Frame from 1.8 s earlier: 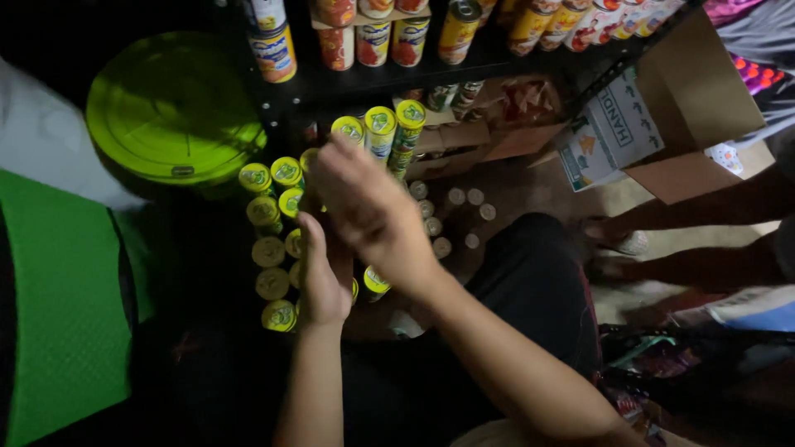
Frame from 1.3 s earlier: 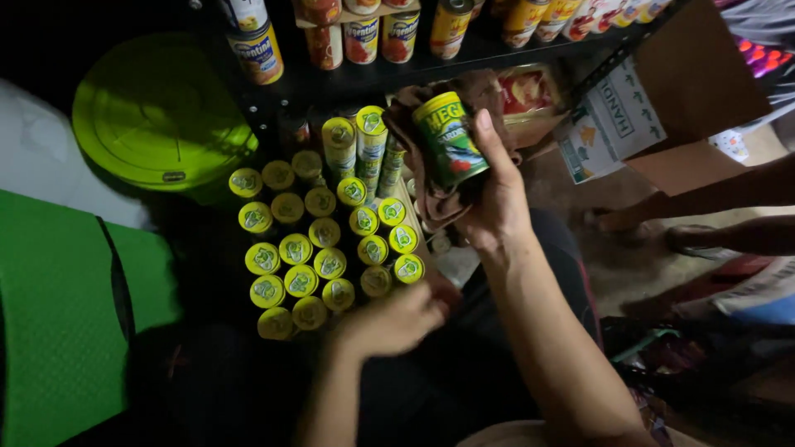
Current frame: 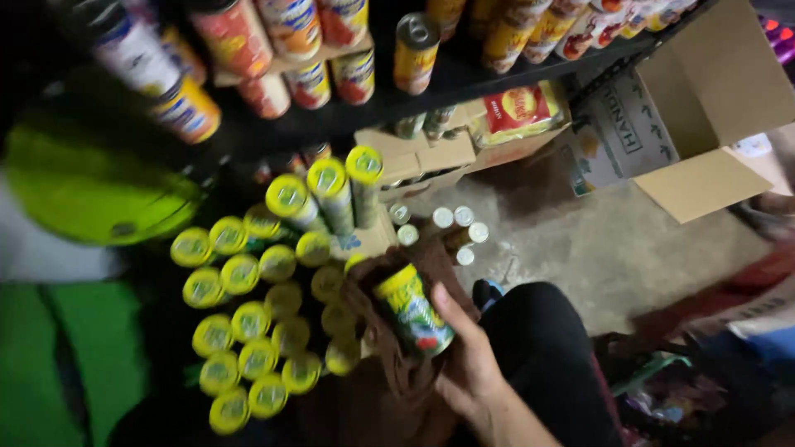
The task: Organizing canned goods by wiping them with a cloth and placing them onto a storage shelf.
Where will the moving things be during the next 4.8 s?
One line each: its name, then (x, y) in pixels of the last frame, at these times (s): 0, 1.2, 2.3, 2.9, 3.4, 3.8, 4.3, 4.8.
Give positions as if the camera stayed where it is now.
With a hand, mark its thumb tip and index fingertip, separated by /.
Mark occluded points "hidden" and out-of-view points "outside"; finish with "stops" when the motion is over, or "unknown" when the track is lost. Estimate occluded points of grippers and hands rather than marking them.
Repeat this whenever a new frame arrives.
brown cloth: (397, 325) (397, 254) (378, 337) (387, 332) (405, 351) (450, 300) (451, 321) (456, 339)
green Mega sardine can with yellow lid: (414, 309) (370, 241) (352, 276) (357, 293) (368, 281) (376, 272) (383, 272) (388, 275)
left hand: (469, 383)/(453, 358) (362, 251)/(374, 220) (335, 268)/(360, 242) (354, 271)/(391, 241) (343, 272)/(376, 246) (359, 284)/(384, 244) (379, 286)/(392, 253) (385, 290)/(389, 246)
right hand: (443, 290)/(401, 289) (379, 259)/(369, 211) (395, 367)/(356, 317) (368, 307)/(348, 260) (407, 348)/(379, 303) (453, 284)/(448, 264) (436, 311)/(438, 288) (433, 310)/(442, 300)

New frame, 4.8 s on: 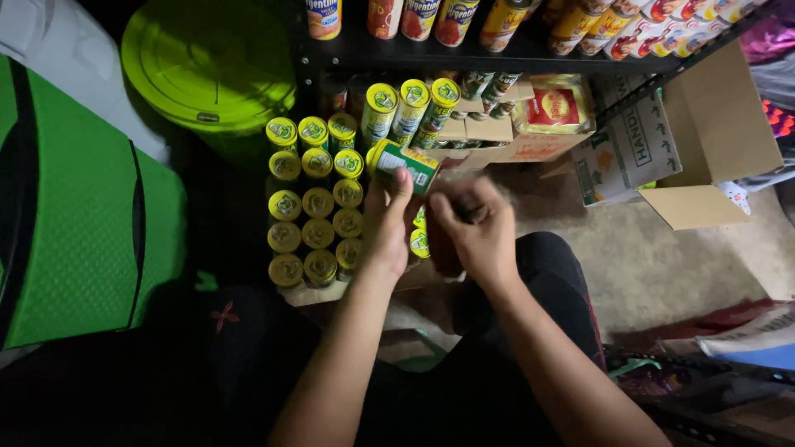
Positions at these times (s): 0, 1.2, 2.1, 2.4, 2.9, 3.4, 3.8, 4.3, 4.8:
brown cloth: (450, 230) (474, 184) (466, 204) (472, 220) (494, 238) (498, 238) (487, 238) (483, 215) (539, 52)
green Mega sardine can with yellow lid: (404, 168) (433, 185) (429, 187) (431, 182) (433, 181) (443, 179) (436, 180) (464, 158) outside
left hand: (402, 171)/(406, 151) (435, 205)/(440, 157) (418, 191)/(434, 158) (419, 196)/(428, 159) (436, 195)/(425, 155) (452, 193)/(419, 140) (460, 201)/(414, 155) (446, 184)/(438, 142) (500, 3)/outside
right hand: (436, 202)/(443, 197) (465, 182)/(470, 154) (449, 181)/(462, 170) (454, 218)/(449, 193) (525, 194)/(498, 188) (495, 205)/(500, 184) (462, 224)/(463, 198) (474, 193)/(474, 170) outside

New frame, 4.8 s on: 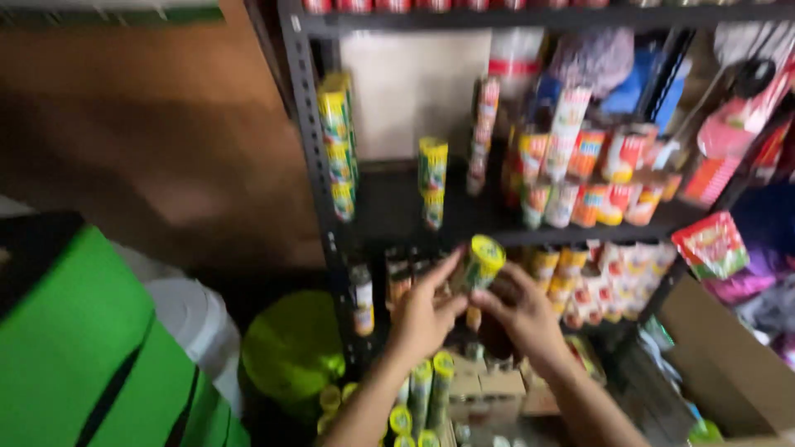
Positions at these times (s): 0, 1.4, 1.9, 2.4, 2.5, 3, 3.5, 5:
brown cloth: (499, 320) (470, 185) (470, 185) (457, 230) (456, 229) (449, 236) (440, 243) (371, 224)
green Mega sardine can with yellow lid: (481, 264) (435, 132) (434, 132) (431, 129) (431, 129) (429, 124) (410, 127) (344, 131)
green Mega sardine can with yellow lid: (434, 166) (434, 166) (434, 166) (426, 180) (427, 179) (421, 176) (404, 178) (345, 180)
green Mega sardine can with yellow lid: (432, 209) (425, 215) (428, 215) (424, 212) (423, 211) (422, 209) (406, 219) (350, 218)
left hand: (467, 302)/(458, 252) (440, 225)/(415, 188) (440, 224)/(412, 187) (437, 222)/(414, 185) (436, 224)/(412, 186) (427, 220)/(397, 182) (337, 237)/(289, 220) (340, 233)/(326, 214)
right hand: (476, 295)/(482, 269) (432, 155)/(437, 138) (434, 156)/(439, 132) (433, 204)/(433, 184) (432, 204)/(432, 184) (429, 212)/(429, 192) (408, 220)/(412, 197) (349, 231)/(352, 209)

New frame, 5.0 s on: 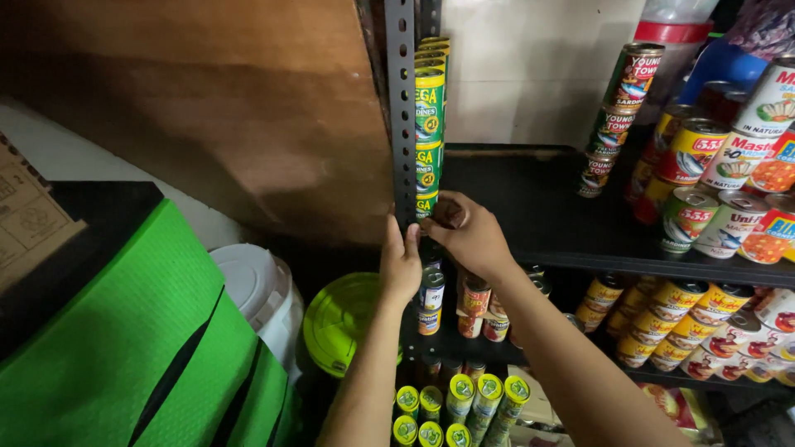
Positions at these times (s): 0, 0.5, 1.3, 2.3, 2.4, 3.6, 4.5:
brown cloth: (450, 217) (444, 217) (445, 217) (448, 216) (448, 216) outside outside
green Mega sardine can with yellow lid: (426, 166) (421, 166) (422, 168) (423, 166) (423, 164) (433, 204) hidden
green Mega sardine can with yellow lid: (425, 207) (422, 205) (421, 206) (422, 204) (422, 204) (434, 232) hidden
left hand: (413, 224)/(399, 201) (411, 226)/(396, 201) (411, 225)/(400, 205) (413, 224)/(398, 201) (413, 224)/(398, 201) (412, 250)/(375, 227) outside
right hand: (425, 224)/(429, 198) (419, 225)/(426, 200) (420, 225)/(430, 201) (421, 224)/(428, 205) (421, 224)/(426, 204) outside outside

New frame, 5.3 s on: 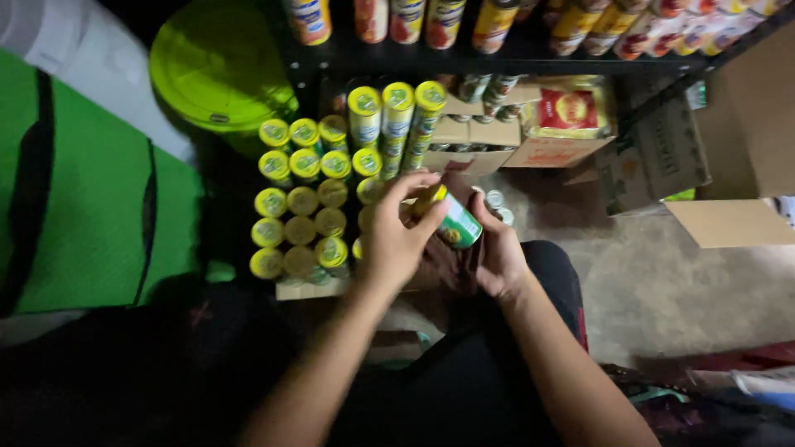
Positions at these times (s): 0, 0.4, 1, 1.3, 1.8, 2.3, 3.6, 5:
brown cloth: (457, 255) (459, 199) (426, 237) (407, 237) (392, 220) (407, 195) (411, 230) (425, 251)
green Mega sardine can with yellow lid: (448, 219) (423, 205) (403, 209) (399, 200) (393, 189) (388, 178) (387, 186) (413, 192)
left hand: (447, 202)/(434, 178) (405, 206)/(392, 164) (380, 194)/(423, 174) (371, 191)/(411, 177) (370, 198)/(396, 184) (371, 177)/(399, 163) (368, 173)/(393, 168) (391, 192)/(429, 194)
right hand: (483, 194)/(441, 199) (450, 202)/(456, 168) (414, 230)/(422, 178) (391, 278)/(372, 232) (384, 223)/(379, 177) (410, 196)/(398, 135) (415, 237)/(404, 185) (420, 262)/(413, 211)

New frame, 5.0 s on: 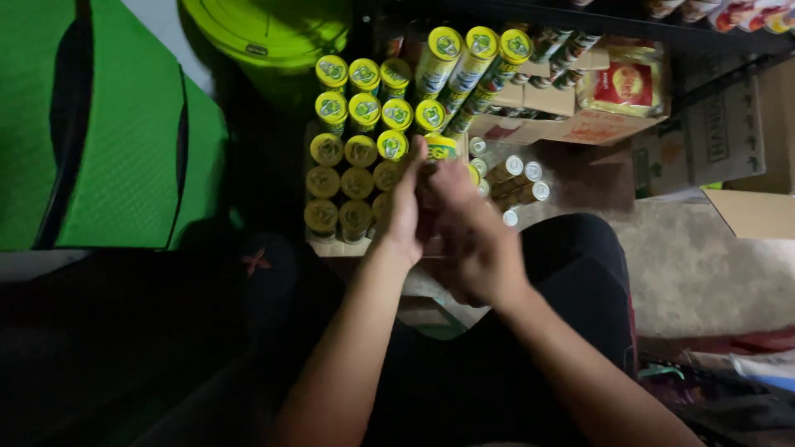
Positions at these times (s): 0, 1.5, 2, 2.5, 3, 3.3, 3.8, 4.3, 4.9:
brown cloth: (450, 230) (466, 204) (461, 211) (520, 212) (489, 217) (485, 217) (496, 193) (501, 229) (539, 211)
green Mega sardine can with yellow lid: (439, 164) (454, 171) (442, 166) (438, 159) (442, 159) (440, 159) (431, 167) (436, 163) (458, 177)
left hand: (412, 162)/(452, 167) (421, 169)/(450, 161) (421, 158)/(452, 159) (419, 149)/(444, 141) (439, 161)/(471, 162) (444, 162)/(463, 155) (433, 169)/(453, 160) (407, 158)/(451, 146) (475, 193)/(462, 148)
right hand: (443, 240)/(440, 185) (435, 239)/(432, 186) (452, 233)/(429, 186) (560, 172)/(550, 162) (476, 202)/(486, 186) (477, 198)/(493, 179) (481, 186)/(490, 169) (524, 196)/(519, 176) (525, 194)/(546, 168)

